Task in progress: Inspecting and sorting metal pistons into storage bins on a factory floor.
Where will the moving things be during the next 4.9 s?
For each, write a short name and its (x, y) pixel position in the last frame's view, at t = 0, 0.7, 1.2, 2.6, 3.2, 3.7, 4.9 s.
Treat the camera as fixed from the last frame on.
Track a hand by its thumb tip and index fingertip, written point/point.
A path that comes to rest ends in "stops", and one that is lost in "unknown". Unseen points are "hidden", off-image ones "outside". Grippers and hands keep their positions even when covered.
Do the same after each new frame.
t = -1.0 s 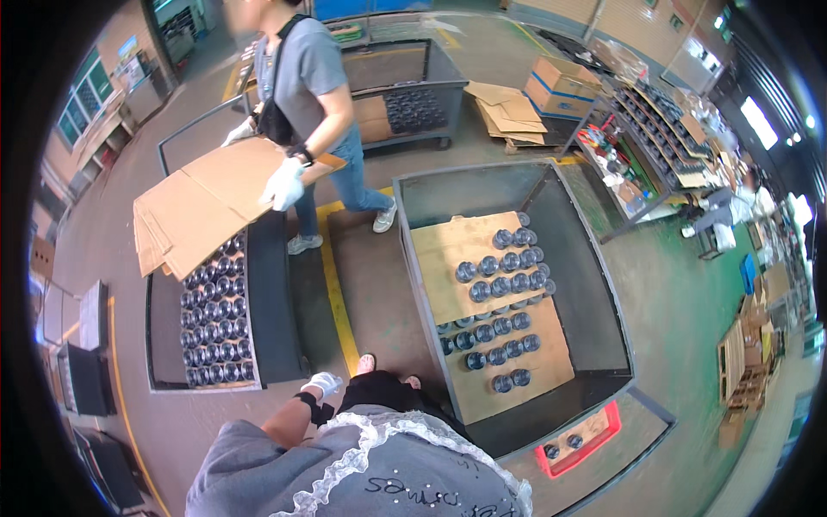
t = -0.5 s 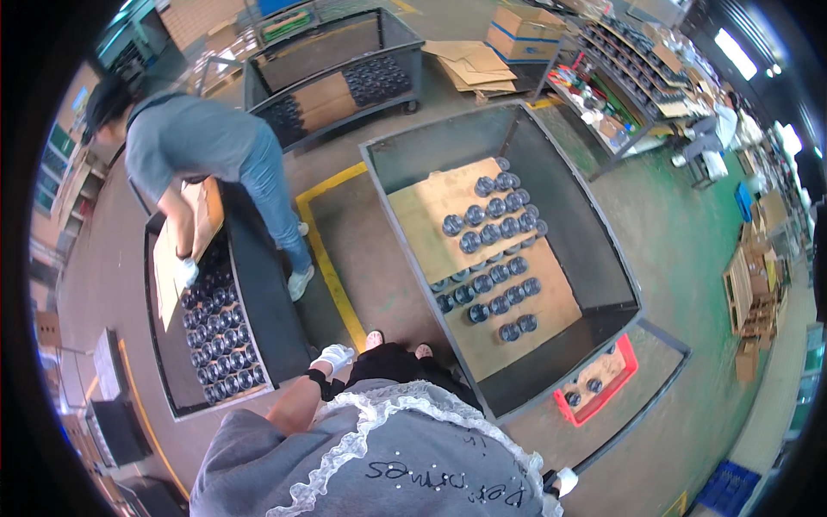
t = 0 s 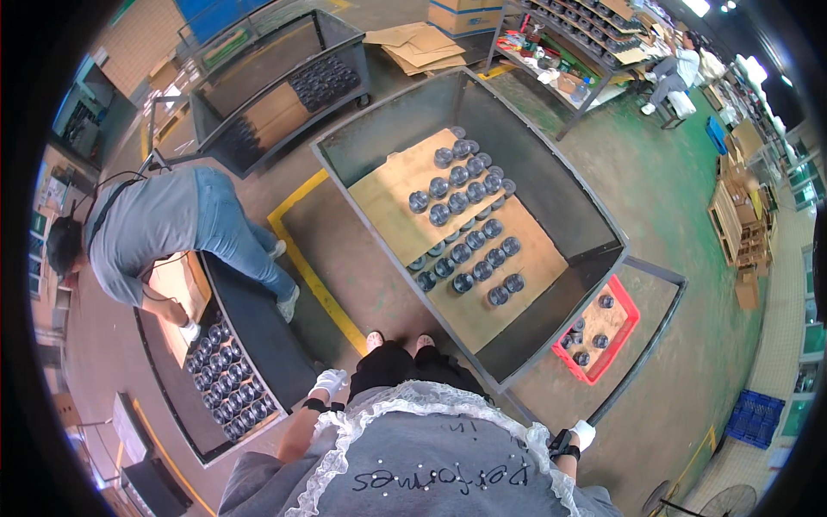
pair of dark metal pistons: (448, 209) (448, 209) (448, 209) (448, 209) (448, 209) (448, 209) (452, 229)
left hand: (346, 378)/(343, 379) (364, 383)/(359, 387) (349, 386)/(348, 394) (360, 403)/(354, 407) (396, 369)/(383, 367) (453, 270)/(443, 266) (391, 205)/(389, 202)
right hand: (584, 423)/(581, 426) (577, 379)/(578, 387) (572, 379)/(572, 387) (577, 415)/(579, 423) (578, 417)/(568, 401) (584, 304)/(577, 300) (448, 226)/(452, 228)

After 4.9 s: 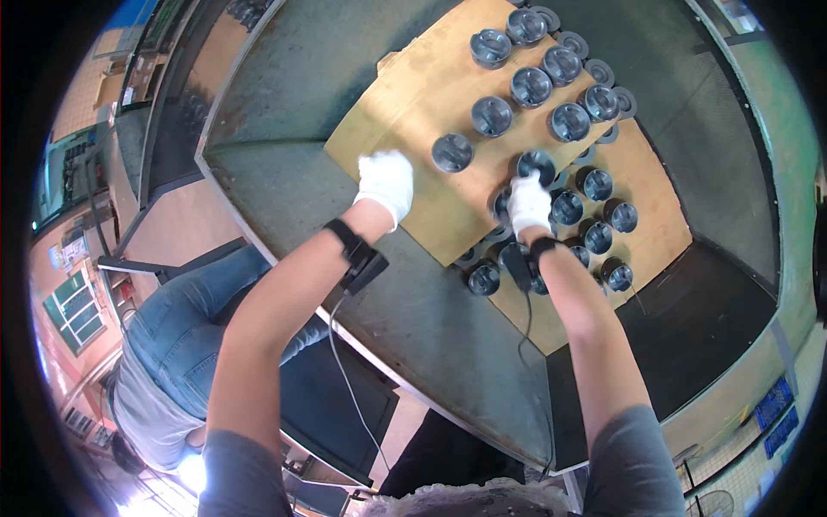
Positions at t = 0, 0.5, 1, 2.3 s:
pair of dark metal pistons: (472, 134) (479, 132) (490, 299) (320, 500)
pair of dark metal pistons: (522, 184) (548, 372) (564, 428) (324, 457)
left hand: (398, 183)/(396, 174) (481, 120)/(473, 104) (481, 299)/(472, 298) (326, 496)/(331, 496)
right hand: (515, 183)/(521, 184) (546, 385)/(548, 373) (563, 445)/(568, 429) (321, 471)/(316, 462)

